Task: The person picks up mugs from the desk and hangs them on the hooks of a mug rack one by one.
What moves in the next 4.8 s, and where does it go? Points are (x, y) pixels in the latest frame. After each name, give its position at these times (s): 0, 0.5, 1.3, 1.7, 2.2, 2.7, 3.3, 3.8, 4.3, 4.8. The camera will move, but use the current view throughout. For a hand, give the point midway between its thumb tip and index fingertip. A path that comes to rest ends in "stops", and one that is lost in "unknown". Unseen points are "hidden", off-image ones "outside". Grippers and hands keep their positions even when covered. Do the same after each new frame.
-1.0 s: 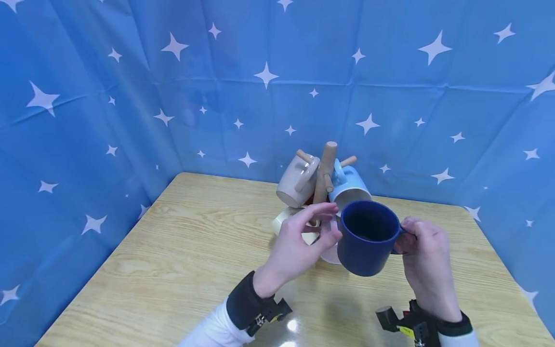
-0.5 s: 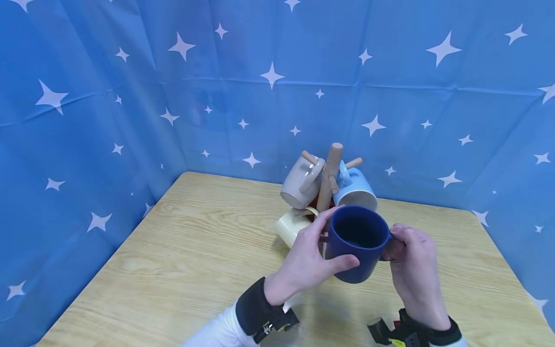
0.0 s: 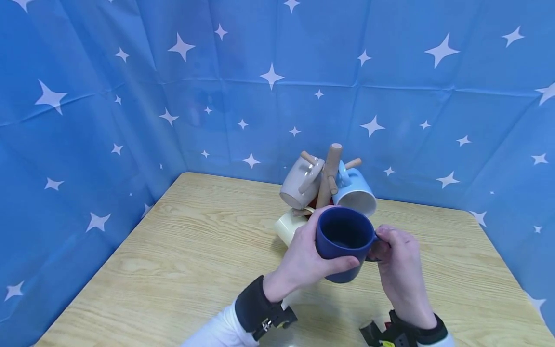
dark blue mug: (343, 244) (341, 244) (340, 242) (333, 238) (320, 229) (311, 224) (305, 217) (306, 215) stops
left hand: (347, 232) (346, 230) (343, 227) (334, 221) (322, 211) (314, 204) (305, 197) (302, 195) stops
right hand: (377, 234) (374, 235) (367, 230) (382, 211) (376, 181) (345, 155) (328, 151) stops

